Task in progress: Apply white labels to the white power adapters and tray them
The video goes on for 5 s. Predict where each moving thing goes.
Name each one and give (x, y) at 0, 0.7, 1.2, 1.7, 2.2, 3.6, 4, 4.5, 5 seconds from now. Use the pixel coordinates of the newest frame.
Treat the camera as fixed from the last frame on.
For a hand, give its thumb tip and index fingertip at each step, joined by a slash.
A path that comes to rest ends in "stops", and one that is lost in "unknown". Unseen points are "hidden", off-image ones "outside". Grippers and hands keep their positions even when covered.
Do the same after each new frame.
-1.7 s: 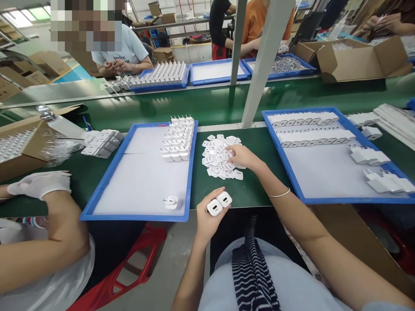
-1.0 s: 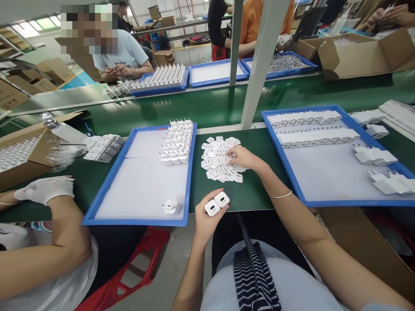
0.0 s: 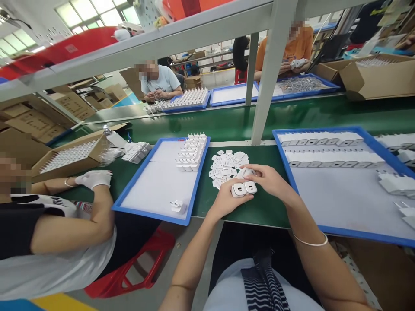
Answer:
pair of white power adapters: (244, 188) (245, 193) (238, 196) (237, 196) (240, 200) (247, 200) stops
small bunch of white labels: (245, 173) (253, 176) (241, 178) (237, 178) (238, 181) (246, 179) (248, 181) stops
white printed label: hidden hidden (266, 178) (268, 185) (269, 203) (255, 194) stops
left hand: (255, 198)/(250, 184) (259, 206)/(255, 185) (252, 202)/(245, 186) (250, 202)/(244, 185) (251, 205)/(247, 187) (257, 203)/(256, 188) (257, 203)/(257, 188) (257, 203)/(257, 189) (260, 205)/(257, 188)
right hand: (247, 175)/(240, 169) (257, 180)/(252, 164) (261, 180)/(260, 174) (266, 185)/(270, 184) (269, 200)/(262, 193) (251, 199)/(259, 195) (251, 198)/(262, 194) (251, 199)/(263, 194) (251, 196)/(264, 193)

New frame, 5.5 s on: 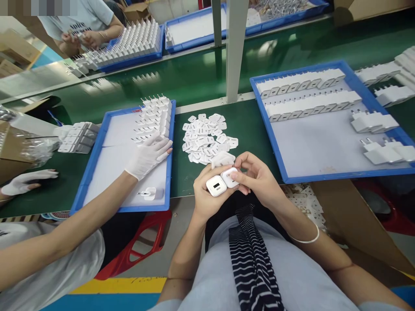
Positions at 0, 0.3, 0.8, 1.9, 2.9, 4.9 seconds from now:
pair of white power adapters: (223, 182) (229, 189) (216, 183) (218, 187) (216, 182) hidden
pair of white power adapters: (389, 152) (389, 152) (389, 152) (389, 152) (389, 152) (378, 139)
small bunch of white labels: (223, 160) (226, 165) (213, 162) (215, 164) (211, 161) hidden
white printed label: (230, 177) (236, 184) (225, 177) (228, 174) (226, 174) hidden
white printed label: hidden hidden (250, 156) (219, 191) (213, 186) hidden
left hand: (241, 185)/(233, 168) (242, 193)/(239, 176) (233, 185)/(226, 168) (230, 182)/(226, 167) (231, 179)/(224, 165) (208, 139)/(197, 129)
right hand: (231, 176)/(239, 169) (230, 170)/(241, 169) (247, 160)/(252, 158) (217, 195)/(235, 186) (225, 182)/(239, 166) (362, 142)/(400, 140)

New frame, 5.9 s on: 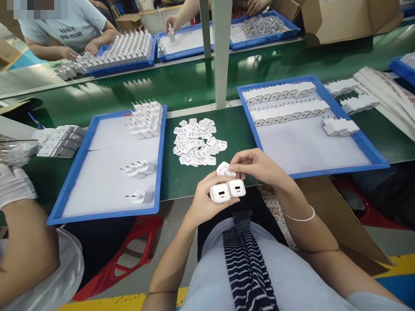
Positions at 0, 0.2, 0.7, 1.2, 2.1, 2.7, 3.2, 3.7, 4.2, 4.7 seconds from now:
pair of white power adapters: (227, 191) (224, 188) (221, 187) (223, 190) (223, 188) (218, 185) (206, 185) (192, 188) (199, 184) (211, 179)
small bunch of white labels: (225, 170) (223, 168) (218, 169) (216, 173) (217, 175) (214, 173) (205, 173) (192, 175) (203, 169) (209, 166)
white printed label: hidden hidden (243, 167) (232, 184) (230, 184) (224, 181) (215, 183) (203, 184) (215, 179) (222, 174)
white printed label: hidden hidden hidden hidden hidden hidden hidden (215, 144) (231, 153) (217, 187)
left hand: (240, 200)/(237, 180) (238, 202)/(234, 175) (234, 194)/(227, 174) (229, 189)/(227, 176) (229, 190)/(228, 176) (231, 187)/(224, 173) (223, 191)/(213, 175) (211, 191)/(200, 177) (220, 185)/(211, 172) (222, 182)/(218, 169)
right hand: (224, 170)/(230, 174) (228, 169)/(230, 175) (245, 164)/(245, 164) (237, 181)/(246, 189) (231, 183)/(247, 186) (219, 178)/(227, 176) (220, 159)/(219, 159) (216, 149)/(216, 153) (235, 155)/(237, 160) (221, 185)/(228, 192)

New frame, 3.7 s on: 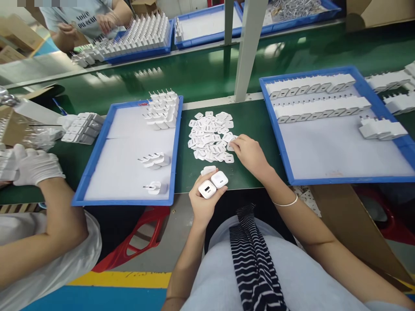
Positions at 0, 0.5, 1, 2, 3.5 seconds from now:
pair of white power adapters: (213, 185) (227, 182) (234, 180) stops
small bunch of white labels: (208, 170) (221, 165) (228, 162) (229, 166) (228, 163)
white printed label: (219, 180) (233, 176) (242, 171) (242, 175) (241, 175)
white printed label: (231, 139) (250, 149) (238, 185) (236, 190) (228, 187)
left hand: (227, 187)/(216, 172) (238, 183)/(231, 169) (241, 180)/(239, 166) (241, 183)/(241, 170) (245, 182)/(239, 167)
right hand: (233, 144)/(231, 149) (254, 152)/(256, 158) (243, 184)/(249, 191) (241, 187)/(253, 197) (242, 188)/(251, 196)

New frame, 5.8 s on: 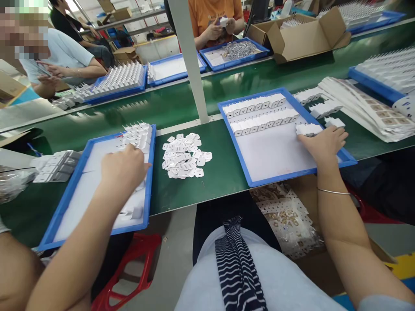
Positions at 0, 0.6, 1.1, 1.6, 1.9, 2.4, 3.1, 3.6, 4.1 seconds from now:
pair of white power adapters: (309, 130) (207, 188) (204, 206) (206, 202) (204, 201) (206, 203) (205, 209) stops
white printed label: hidden hidden hidden hidden (219, 174) (211, 194) (209, 199) stops
left hand: (159, 159)/(143, 161) (202, 190)/(204, 170) (215, 211)/(212, 194) (216, 208)/(210, 189) (214, 204)/(207, 185) (213, 202)/(207, 185) (210, 206)/(207, 192) (211, 209)/(209, 193) (212, 209)/(210, 194)
right hand: (295, 133)/(327, 127) (203, 199)/(210, 187) (201, 183)/(204, 188) (209, 180)/(203, 182) (220, 175)/(223, 174) (213, 194)/(221, 200) (211, 200)/(223, 204) (211, 206)/(223, 205) (211, 209)/(224, 208)

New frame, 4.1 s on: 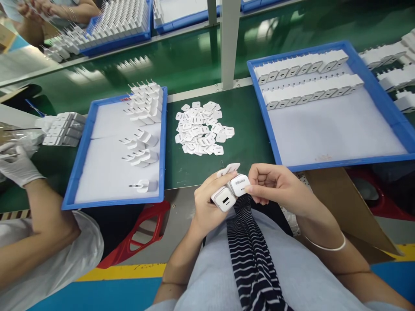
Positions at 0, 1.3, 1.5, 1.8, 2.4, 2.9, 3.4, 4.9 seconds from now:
small bunch of white labels: (228, 169) (236, 172) (236, 173) (234, 173) (230, 170) (236, 173) (233, 168) (228, 170)
left hand: (237, 191)/(238, 175) (241, 194)/(246, 177) (241, 195)/(246, 178) (243, 196)/(245, 177) (243, 196)/(241, 174) (248, 198)/(250, 178) (244, 194)/(242, 175) (237, 193)/(238, 176)
right hand: (242, 193)/(255, 192) (246, 194)/(266, 196) (246, 191)/(264, 194) (245, 193)/(265, 196) (243, 184)/(236, 169) (234, 190)/(238, 182) (243, 181)/(233, 179) (234, 167)/(237, 171)

